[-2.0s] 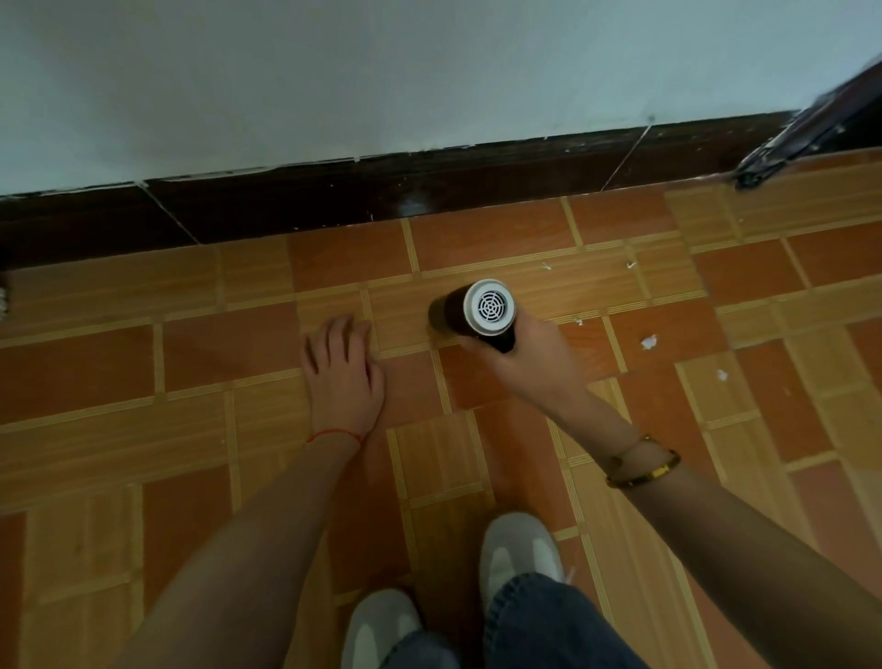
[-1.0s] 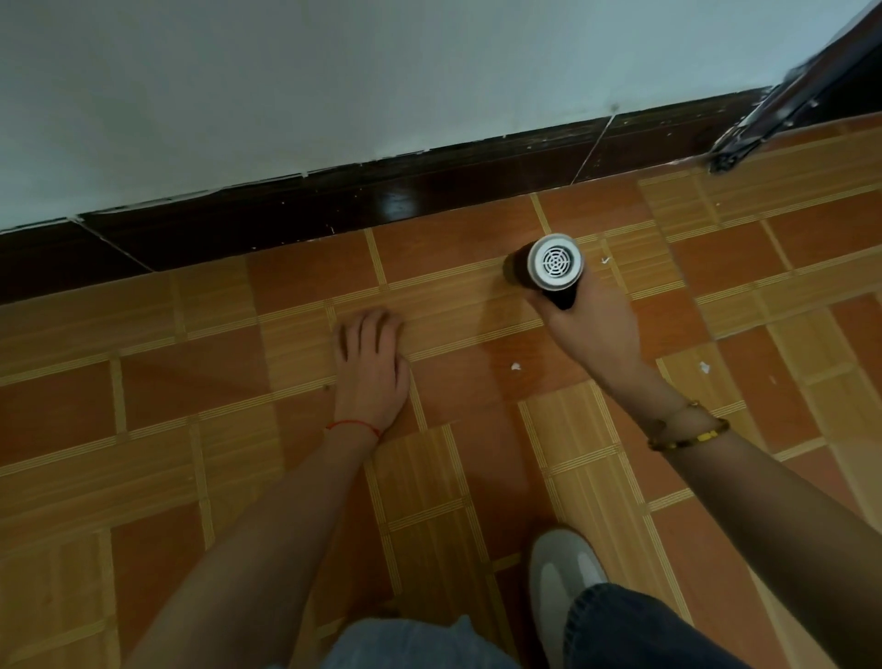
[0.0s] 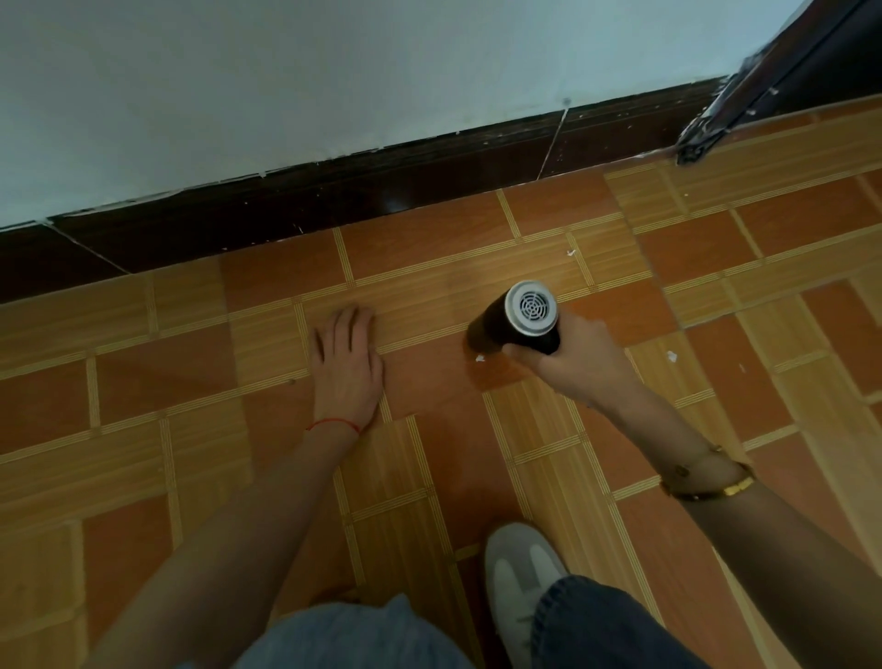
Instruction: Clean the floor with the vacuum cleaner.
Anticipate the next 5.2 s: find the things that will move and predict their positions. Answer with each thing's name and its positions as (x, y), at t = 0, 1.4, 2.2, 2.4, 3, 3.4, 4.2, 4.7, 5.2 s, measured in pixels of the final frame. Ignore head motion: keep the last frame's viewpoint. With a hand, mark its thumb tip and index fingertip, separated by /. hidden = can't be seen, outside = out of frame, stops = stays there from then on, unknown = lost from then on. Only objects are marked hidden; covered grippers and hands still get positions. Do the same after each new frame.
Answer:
black handheld vacuum cleaner: (520, 319) (522, 265) (488, 208) (473, 209) (506, 220) (523, 264) (643, 239) (592, 260) (671, 276)
left hand: (367, 348)/(366, 314) (392, 358)/(393, 329) (400, 319)/(391, 286) (409, 314)/(395, 288) (407, 316)/(394, 284) (409, 316)/(394, 284) (408, 317)/(391, 288) (409, 317)/(393, 289) (460, 329)/(448, 295)
right hand: (505, 344)/(524, 321) (503, 286)/(531, 257) (470, 230)/(493, 206) (459, 230)/(481, 205) (488, 237)/(510, 216) (504, 284)/(524, 257) (616, 247)/(640, 246) (572, 282)/(586, 274) (645, 292)/(673, 281)

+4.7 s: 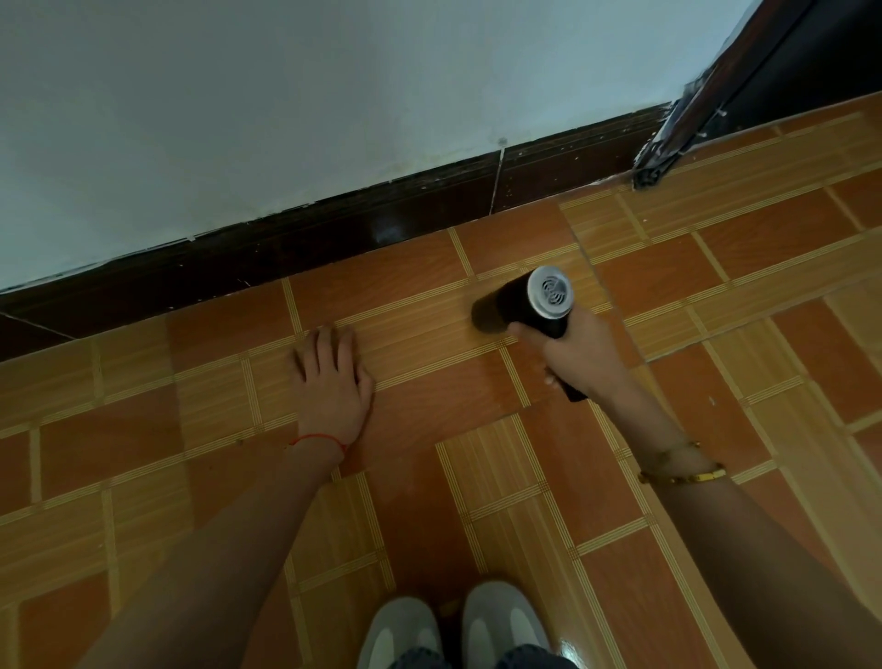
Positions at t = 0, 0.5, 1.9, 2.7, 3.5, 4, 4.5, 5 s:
black handheld vacuum cleaner: (535, 302) (617, 316) (584, 392) (693, 419) (725, 391) (685, 273) (672, 205) (645, 187)
left hand: (359, 366)/(343, 337) (410, 377)/(399, 341) (434, 381)/(420, 344) (506, 393)/(502, 353) (512, 357)/(509, 319) (500, 315)/(495, 280) stops
right hand: (513, 328)/(532, 316) (590, 335)/(623, 319) (561, 409)/(593, 375) (666, 432)/(704, 420) (694, 401)/(731, 395) (658, 283)/(694, 276) (650, 211)/(680, 207) (626, 203)/(644, 188)

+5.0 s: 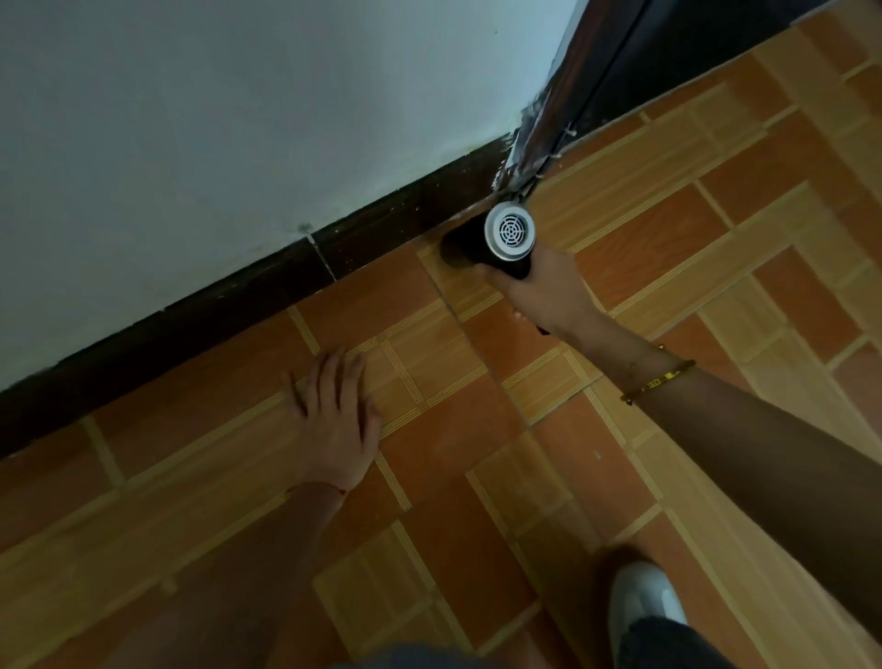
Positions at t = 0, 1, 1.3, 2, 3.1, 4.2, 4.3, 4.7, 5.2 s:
black handheld vacuum cleaner: (496, 240) (467, 272) (465, 316) (539, 378) (593, 390) (410, 346) (406, 314) (321, 314) (411, 257)
left hand: (368, 401)/(355, 360) (379, 419)/(360, 376) (369, 438)/(346, 394) (393, 440)/(362, 406) (398, 441)/(361, 408) (344, 462)/(306, 434) stops
right hand: (475, 267)/(498, 234) (459, 303)/(469, 262) (461, 352)/(465, 310) (531, 411)/(537, 358) (584, 425)/(590, 372) (412, 382)/(411, 326) (402, 351)/(407, 293) (318, 351)/(314, 285) (401, 297)/(409, 236)

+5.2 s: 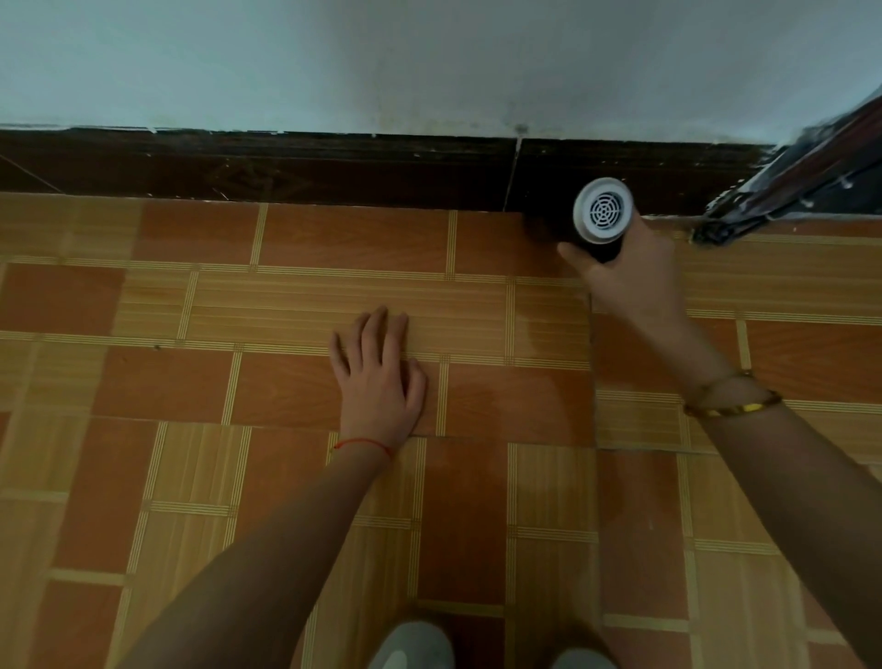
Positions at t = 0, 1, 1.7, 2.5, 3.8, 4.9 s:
black handheld vacuum cleaner: (593, 217) (506, 220) (466, 221) (321, 217) (381, 210) (142, 200)
left hand: (414, 360)/(400, 318) (414, 360)/(400, 319) (403, 360)/(391, 317) (299, 365)/(269, 335) (293, 365)/(269, 334) (234, 381)/(209, 355)
right hand: (561, 246)/(602, 199) (484, 246)/(517, 196) (448, 249)/(474, 193) (307, 243)/(318, 188) (365, 242)/(384, 184) (142, 233)/(140, 181)

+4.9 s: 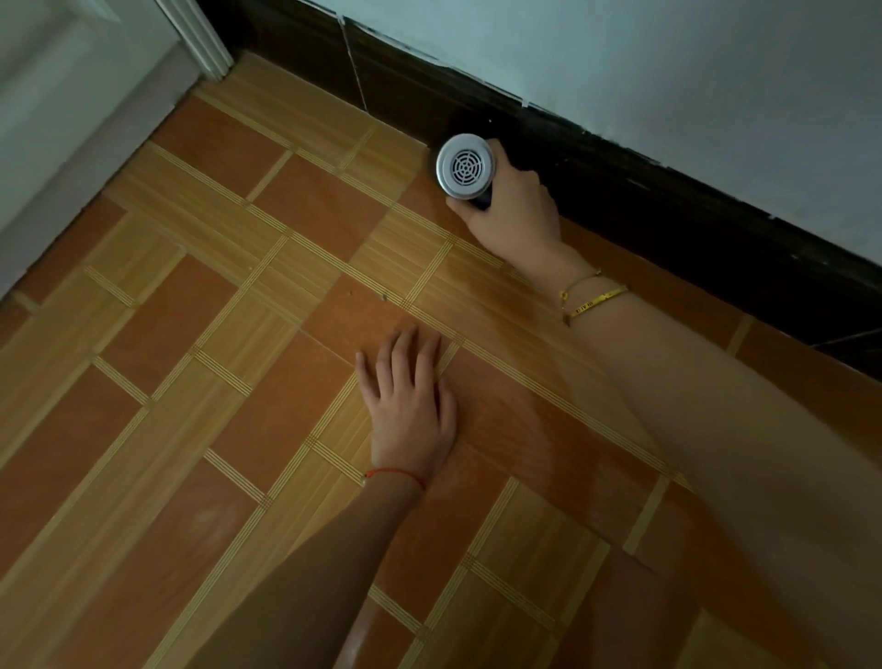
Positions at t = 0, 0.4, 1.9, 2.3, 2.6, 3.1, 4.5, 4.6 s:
black handheld vacuum cleaner: (464, 170) (557, 219) outside outside outside outside outside outside
left hand: (441, 376)/(429, 337) (443, 377)/(432, 336) (633, 472)/(642, 425) (666, 483)/(676, 439) (667, 486)/(678, 440) (666, 487)/(679, 441) (624, 500)/(641, 496) (631, 505)/(643, 500)
right hand: (447, 200)/(470, 150) (537, 246)/(567, 195) outside outside outside outside outside outside

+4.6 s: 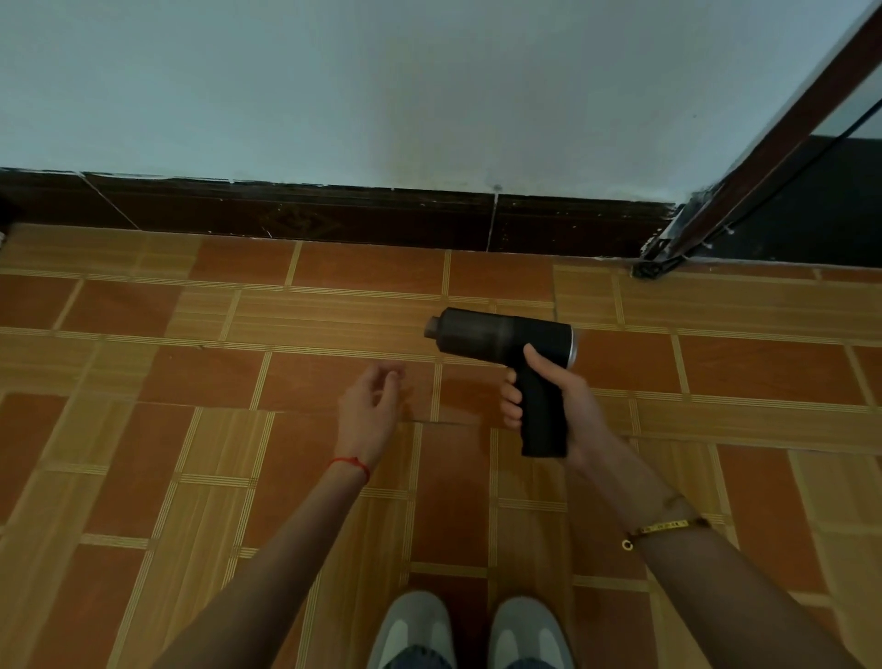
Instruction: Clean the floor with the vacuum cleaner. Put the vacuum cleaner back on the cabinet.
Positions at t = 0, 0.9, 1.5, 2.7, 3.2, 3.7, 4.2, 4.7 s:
black handheld vacuum cleaner: (521, 353) (563, 229) hidden hidden hidden hidden hidden hidden
left hand: (390, 373)/(403, 369) (389, 283)/(395, 268) unknown
right hand: (516, 351)/(509, 382) (572, 214)/(536, 271) unknown

